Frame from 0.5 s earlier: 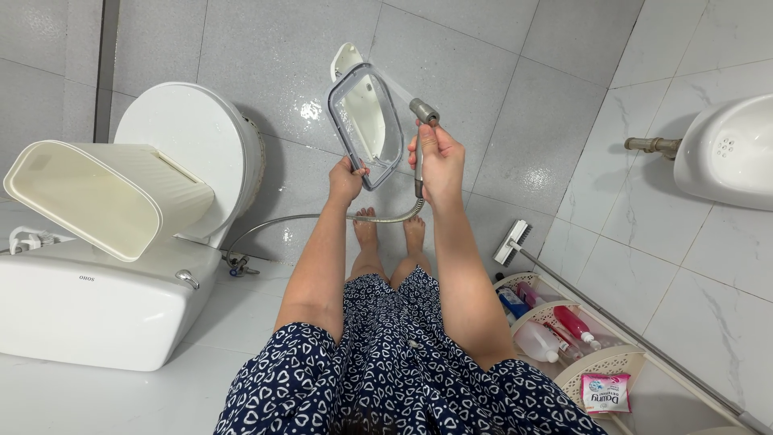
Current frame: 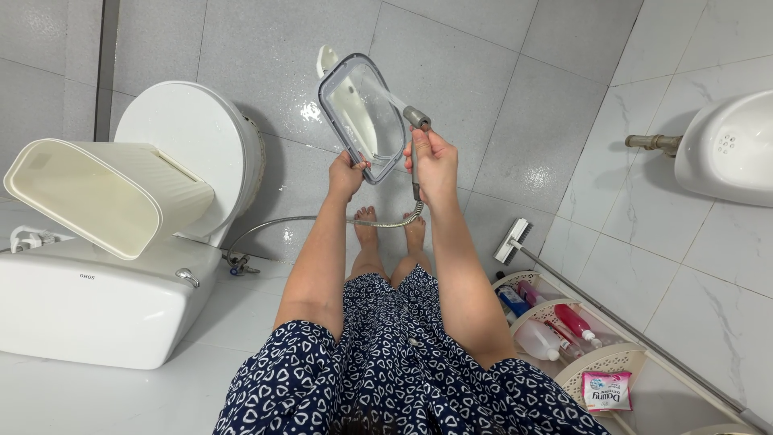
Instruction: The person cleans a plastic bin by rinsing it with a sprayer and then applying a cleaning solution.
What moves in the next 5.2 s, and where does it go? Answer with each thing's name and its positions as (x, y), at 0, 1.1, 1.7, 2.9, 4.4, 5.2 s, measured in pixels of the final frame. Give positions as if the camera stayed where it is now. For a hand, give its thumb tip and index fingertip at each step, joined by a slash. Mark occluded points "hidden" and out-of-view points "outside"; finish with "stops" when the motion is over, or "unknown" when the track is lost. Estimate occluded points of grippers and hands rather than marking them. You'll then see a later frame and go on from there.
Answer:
white bin lid with grey frame: (360, 115) (359, 114) (403, 94) (349, 123) (336, 124) (328, 114)
metal handheld bidet sprayer: (418, 145) (410, 148) (413, 141) (416, 166) (410, 164) (406, 165)
left hand: (364, 163)/(363, 159) (363, 163)/(364, 160) (384, 177)/(382, 164) (382, 135)/(378, 140) (371, 145)/(369, 148) (370, 149)/(366, 151)
right hand: (416, 131)/(406, 130) (407, 133)/(400, 132) (395, 130)/(399, 125) (404, 163)/(402, 155) (408, 149)/(397, 154) (402, 147)/(391, 153)

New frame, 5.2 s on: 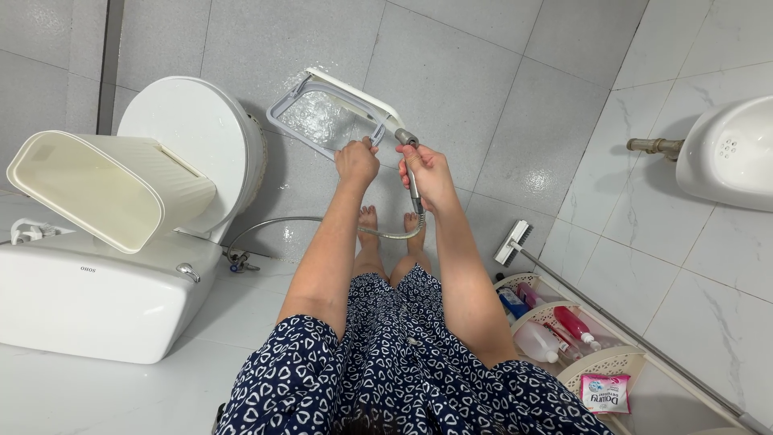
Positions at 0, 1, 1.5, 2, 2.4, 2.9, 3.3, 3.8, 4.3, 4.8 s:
white bin lid with grey frame: (332, 112) (313, 100) (297, 101) (289, 95) (289, 91) (292, 88) (293, 86) (293, 83) (297, 79) (301, 71)
metal handheld bidet sprayer: (409, 163) (416, 170) (402, 173) (391, 172) (389, 174) (389, 171) (389, 171) (388, 171) (391, 166) (393, 165)
left hand: (373, 147)/(369, 149) (378, 148)/(363, 137) (370, 139)/(355, 131) (367, 132)/(350, 127) (367, 129)/(353, 129) (367, 129)/(353, 125) (366, 131)/(353, 127) (369, 131)/(354, 129) stops
right hand: (406, 145)/(395, 151) (409, 157)/(400, 162) (392, 167)/(387, 175) (380, 178)/(380, 175) (377, 184)/(382, 183) (375, 181)/(379, 175) (376, 180)/(379, 170) (375, 181)/(378, 172) (378, 173)/(380, 159) (380, 171)/(383, 155)

